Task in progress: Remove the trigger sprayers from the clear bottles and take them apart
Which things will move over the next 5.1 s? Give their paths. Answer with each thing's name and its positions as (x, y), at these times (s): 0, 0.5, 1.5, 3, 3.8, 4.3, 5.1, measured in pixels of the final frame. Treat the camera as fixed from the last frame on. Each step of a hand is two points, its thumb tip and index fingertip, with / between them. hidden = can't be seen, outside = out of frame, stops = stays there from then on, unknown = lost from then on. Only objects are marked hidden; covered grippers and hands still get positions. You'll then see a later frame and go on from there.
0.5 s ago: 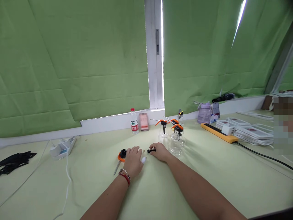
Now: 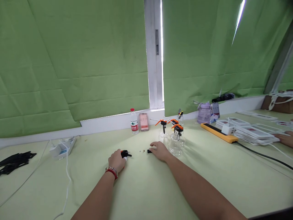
black sprayer head with metal spout: (125, 153) (133, 157) (134, 169) (127, 157) (131, 155) (144, 137) (143, 140)
orange trigger lever: (125, 157) (129, 155) (139, 167) (123, 166) (127, 167) (124, 162) (125, 165)
left hand: (126, 157)/(123, 155) (132, 161)/(134, 149) (130, 172)/(140, 158) (128, 159)/(128, 156) (133, 159)/(133, 154) (124, 154)/(123, 155) (124, 154)/(125, 157)
right hand: (151, 148)/(150, 146) (138, 168)/(140, 167) (143, 163)/(142, 166) (139, 158)/(138, 159) (137, 156)/(139, 159) (150, 140)/(150, 146) (149, 142)/(149, 148)

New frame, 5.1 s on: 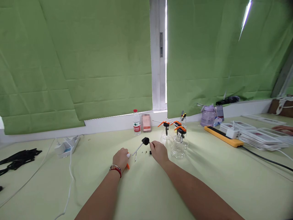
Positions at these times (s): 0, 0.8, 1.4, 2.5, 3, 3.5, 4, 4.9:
black sprayer head with metal spout: (146, 141) (145, 143) (135, 149) (109, 152) stops
orange trigger lever: (128, 165) (130, 153) hidden (127, 156) stops
black sprayer head with orange trigger: (181, 130) (181, 130) (181, 130) (184, 130) (166, 132) (137, 157) (129, 159) (129, 159)
clear plastic bottle: (180, 144) (180, 144) (180, 144) (183, 144) (171, 147) (147, 177) (131, 184) (131, 185)
black pump cylinder: hidden hidden hidden (184, 141) (169, 154) (145, 175) (131, 180) (130, 180)
small brass nozzle tip: hidden hidden hidden hidden hidden (145, 144) (145, 152) (145, 153)
left hand: (127, 154)/(127, 157) (132, 154)/(133, 155) (138, 152)/(135, 142) (113, 153)/(107, 150) (130, 149)/(127, 140) (143, 154)/(141, 149) (134, 157)/(136, 155) (135, 157)/(135, 156)
right hand: (152, 143)/(152, 149) (151, 144)/(152, 150) (143, 150)/(142, 154) (181, 133)/(184, 131) (162, 140)/(170, 134) (141, 153)/(146, 157) (144, 148)/(147, 155) (145, 151)/(146, 153)

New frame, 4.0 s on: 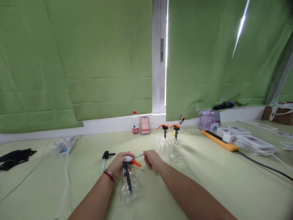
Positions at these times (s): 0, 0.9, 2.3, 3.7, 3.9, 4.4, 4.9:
black sprayer head with orange trigger: (128, 161) (127, 161) (124, 158) (125, 155) (124, 155) stops
clear plastic bottle: (129, 186) (128, 187) (127, 182) (141, 156) (140, 156) stops
black pump cylinder: (129, 182) (128, 183) (126, 178) (138, 156) (136, 155) stops
left hand: (133, 159)/(134, 157) (133, 159)/(134, 158) (129, 156)/(130, 154) (128, 145)/(126, 152) (127, 145)/(125, 153) stops
right hand: (143, 150)/(145, 157) (144, 153)/(145, 155) (148, 154)/(145, 153) (143, 153)/(142, 147) (141, 167)/(138, 146) (141, 166)/(140, 146) (143, 163)/(133, 158)

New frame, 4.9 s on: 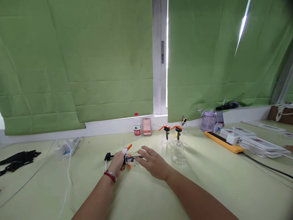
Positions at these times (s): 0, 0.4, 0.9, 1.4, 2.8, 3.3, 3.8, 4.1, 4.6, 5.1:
black sprayer head with orange trigger: (125, 158) (117, 153) (120, 153) (124, 155) (138, 162) (139, 169) stops
clear plastic bottle: (140, 158) (143, 149) (171, 154) (180, 156) (177, 151) stops
black pump cylinder: (138, 157) (126, 149) (132, 149) (136, 153) (148, 162) (149, 168) stops
left hand: (129, 148)/(127, 157) (118, 145)/(118, 151) (121, 147)/(120, 151) (125, 147)/(124, 153) (145, 160)/(141, 167) (146, 171)/(140, 176) (147, 168)/(140, 173) stops
right hand: (144, 165)/(135, 160) (151, 154)/(145, 145) (169, 161)/(173, 151) (179, 162)/(183, 151) (151, 161)/(150, 165) (153, 168)/(150, 165) stops

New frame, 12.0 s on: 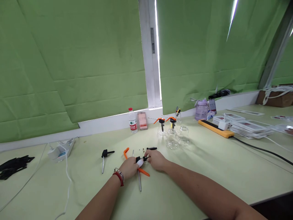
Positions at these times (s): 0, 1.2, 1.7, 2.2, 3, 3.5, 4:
black pump cylinder: (146, 158) (155, 151) (155, 149) (152, 153) stops
left hand: (144, 159)/(137, 167) (143, 160)/(136, 167) (143, 162)/(137, 169) (144, 163)/(137, 169) (144, 166)/(138, 169) stops
right hand: (149, 160)/(146, 157) (155, 151)/(154, 152) (155, 145)/(156, 149) (152, 152)/(154, 152) (152, 154)/(151, 148) (151, 154)/(147, 148) (151, 154)/(148, 152)

